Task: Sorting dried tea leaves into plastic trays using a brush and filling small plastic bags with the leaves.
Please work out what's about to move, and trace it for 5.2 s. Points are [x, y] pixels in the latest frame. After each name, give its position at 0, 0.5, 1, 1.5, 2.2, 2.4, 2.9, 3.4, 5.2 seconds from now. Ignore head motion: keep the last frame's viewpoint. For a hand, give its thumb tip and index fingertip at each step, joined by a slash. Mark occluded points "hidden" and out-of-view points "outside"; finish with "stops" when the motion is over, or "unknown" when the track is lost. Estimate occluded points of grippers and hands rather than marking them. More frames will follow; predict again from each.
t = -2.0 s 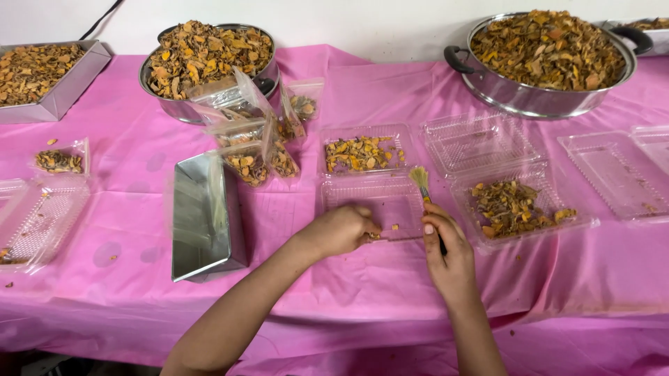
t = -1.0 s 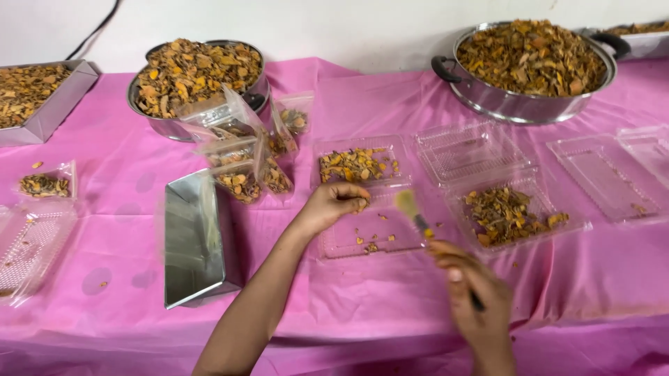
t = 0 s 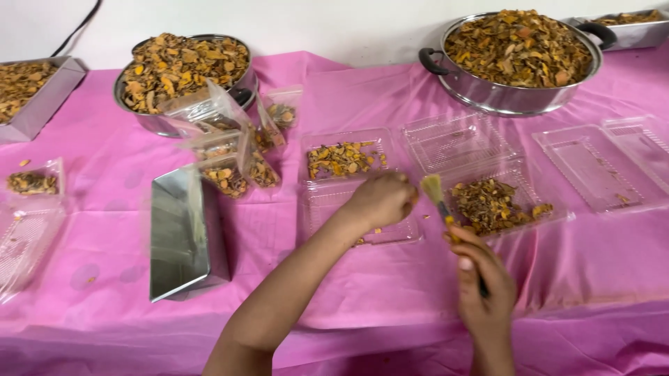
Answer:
yellow-handled brush: [451, 222] [396, 224] [397, 224] [401, 227] [397, 225] [396, 224] [397, 222] [396, 224] [483, 235]
left hand: [404, 202]/[407, 206] [352, 235]/[361, 236] [351, 240]/[352, 236] [378, 231]/[378, 230] [339, 225]/[350, 227] [323, 227]/[325, 227] [347, 230]/[361, 215] [353, 237]/[352, 239] [382, 170]/[407, 148]
right hand: [461, 261]/[448, 249] [401, 257]/[394, 242] [402, 256]/[394, 243] [407, 254]/[399, 242] [406, 254]/[397, 243] [404, 255]/[396, 243] [404, 253]/[396, 242] [403, 253]/[395, 243] [507, 268]/[501, 252]

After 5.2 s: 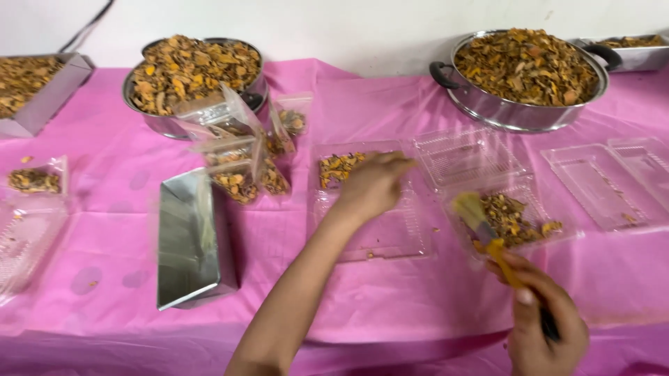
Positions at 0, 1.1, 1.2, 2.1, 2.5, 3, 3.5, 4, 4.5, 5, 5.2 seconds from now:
yellow-handled brush: [500, 255] [376, 152] [375, 146] [360, 151] [352, 166] [353, 169] [352, 174] [344, 166] [334, 181] stops
small clear zip bag: hidden hidden hidden hidden hidden hidden hidden [116, 177] [394, 122] [384, 166] [394, 170]
clear clamshell tray with yellow leaves: [371, 198] [361, 190] [359, 187] [351, 172] stops
left hand: [395, 184]/[421, 163] [338, 193]/[343, 184] [338, 190]/[341, 180] [339, 180]/[336, 172] [343, 185]/[340, 176] [346, 187]/[344, 175] [199, 202]/[172, 185] [98, 201]/[84, 180] [372, 147]/[372, 126] [379, 165]/[382, 143] [388, 167]/[388, 144]
right hand: [525, 289]/[517, 273] [371, 172]/[372, 164] [367, 174]/[369, 164] [352, 199]/[357, 174] [356, 197]/[357, 177] [362, 190]/[362, 176] [360, 192]/[358, 180] [354, 186]/[351, 176] [375, 181]/[383, 163] [395, 188]/[385, 174] [407, 186]/[397, 172]

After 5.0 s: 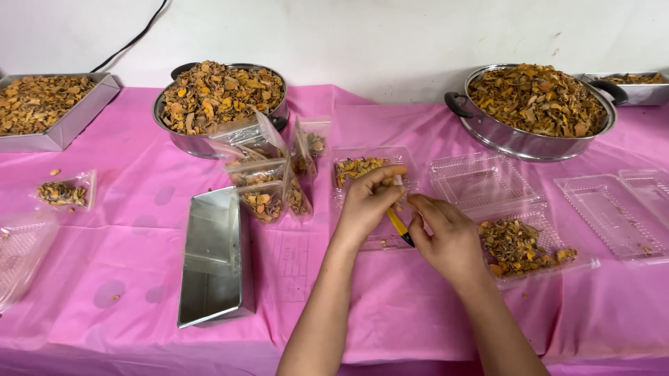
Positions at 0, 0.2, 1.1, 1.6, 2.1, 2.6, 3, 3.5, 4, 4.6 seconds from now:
small clear zip bag: [408, 192] [416, 196] [460, 220] [468, 246] [475, 232] [493, 234] [478, 233] [482, 244] [465, 234] [471, 245]
clear clamshell tray with brown leaves: [502, 214] [502, 214] [502, 214] [502, 214] [502, 214] [502, 214] [502, 214] [502, 214] [504, 214] [499, 254]
left hand: [402, 191]/[405, 170] [410, 193]/[411, 170] [451, 242]/[461, 191] [465, 236]/[470, 203] [462, 260]/[463, 196] [461, 233]/[450, 181] [441, 212]/[439, 194] [490, 276]/[474, 207] [474, 261]/[458, 210] [480, 275]/[472, 215]
right hand: [417, 213]/[409, 200] [428, 212]/[419, 198] [460, 213]/[458, 211] [449, 236]/[462, 239] [478, 231]/[476, 229] [511, 232]/[512, 226] [499, 236]/[490, 213] [491, 249]/[471, 218] [497, 292]/[502, 278] [530, 285]/[529, 261]

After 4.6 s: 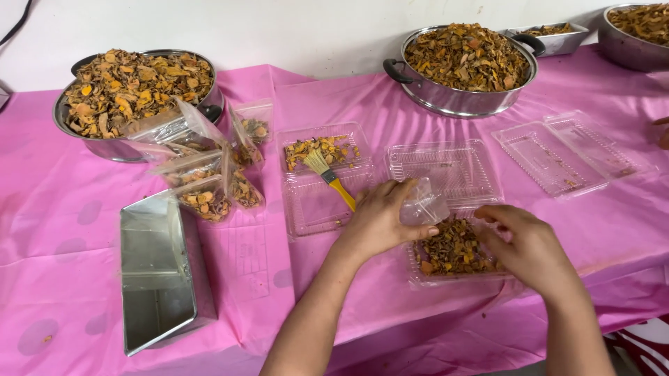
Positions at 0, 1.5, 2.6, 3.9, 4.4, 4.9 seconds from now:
small clear zip bag: [422, 207] [448, 198] [457, 213] [461, 214] [420, 180] [429, 191]
left hand: [434, 234]/[420, 178] [455, 229]/[445, 172] [465, 243]/[449, 191] [473, 238]/[467, 195] [433, 189]/[431, 151] [448, 209]/[434, 163]
right hand: [479, 234]/[476, 212] [471, 252]/[466, 219] [475, 213]/[469, 193] [502, 215]/[477, 188] [497, 228]/[483, 206] [415, 322]/[402, 313]

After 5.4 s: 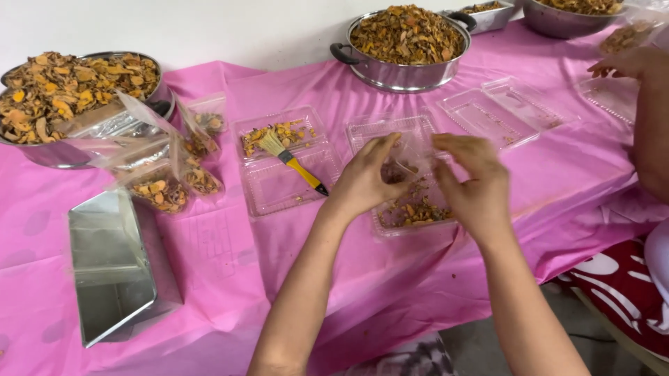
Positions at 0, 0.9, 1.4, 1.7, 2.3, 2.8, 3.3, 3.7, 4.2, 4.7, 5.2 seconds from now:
small clear zip bag: [401, 163] [377, 186] [365, 179] [368, 185] [398, 186] [396, 180] [392, 155] [425, 195] [503, 263] [593, 343] [520, 354]
left hand: [408, 190]/[397, 134] [388, 182]/[383, 166] [372, 173]/[370, 160] [375, 175]/[373, 164] [402, 208]/[397, 164] [405, 203]/[398, 162] [416, 183]/[390, 124] [431, 189]/[401, 123] [386, 159]/[368, 133] [376, 161]/[361, 141] [375, 164]/[361, 149]
right hand: [448, 156]/[444, 144] [447, 213]/[439, 206] [423, 219]/[398, 202] [410, 225]/[365, 221] [435, 185]/[423, 170] [425, 172]/[411, 153] [404, 162]/[411, 144] [434, 157]/[450, 167] [632, 79]/[656, 107] [595, 317]/[571, 326] [540, 331]/[542, 347]

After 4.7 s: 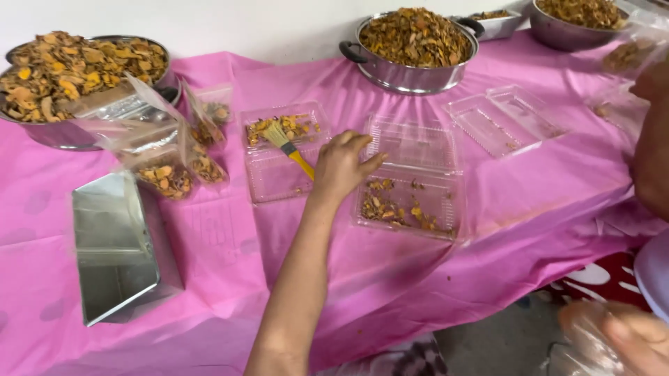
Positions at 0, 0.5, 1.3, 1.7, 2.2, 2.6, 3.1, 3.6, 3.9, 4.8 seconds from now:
small clear zip bag: [585, 343] [515, 349] [453, 309] [477, 215] [414, 181] [352, 197] [361, 199] [382, 212] [362, 198] [357, 195]
left hand: [385, 155]/[371, 136] [383, 159]/[370, 144] [403, 167]/[397, 150] [481, 272]/[476, 173] [421, 201]/[421, 160] [370, 180]/[372, 180] [383, 178]/[382, 185] [405, 200]/[406, 196] [383, 177]/[384, 177] [377, 172]/[376, 177]
right hand: [589, 317]/[565, 325] [537, 328]/[536, 344] [470, 296]/[481, 307] [509, 222]/[513, 222] [468, 199]/[445, 181] [409, 195]/[412, 181] [395, 209]/[387, 201] [442, 213]/[444, 199] [422, 220]/[425, 215] [375, 229]/[368, 206]

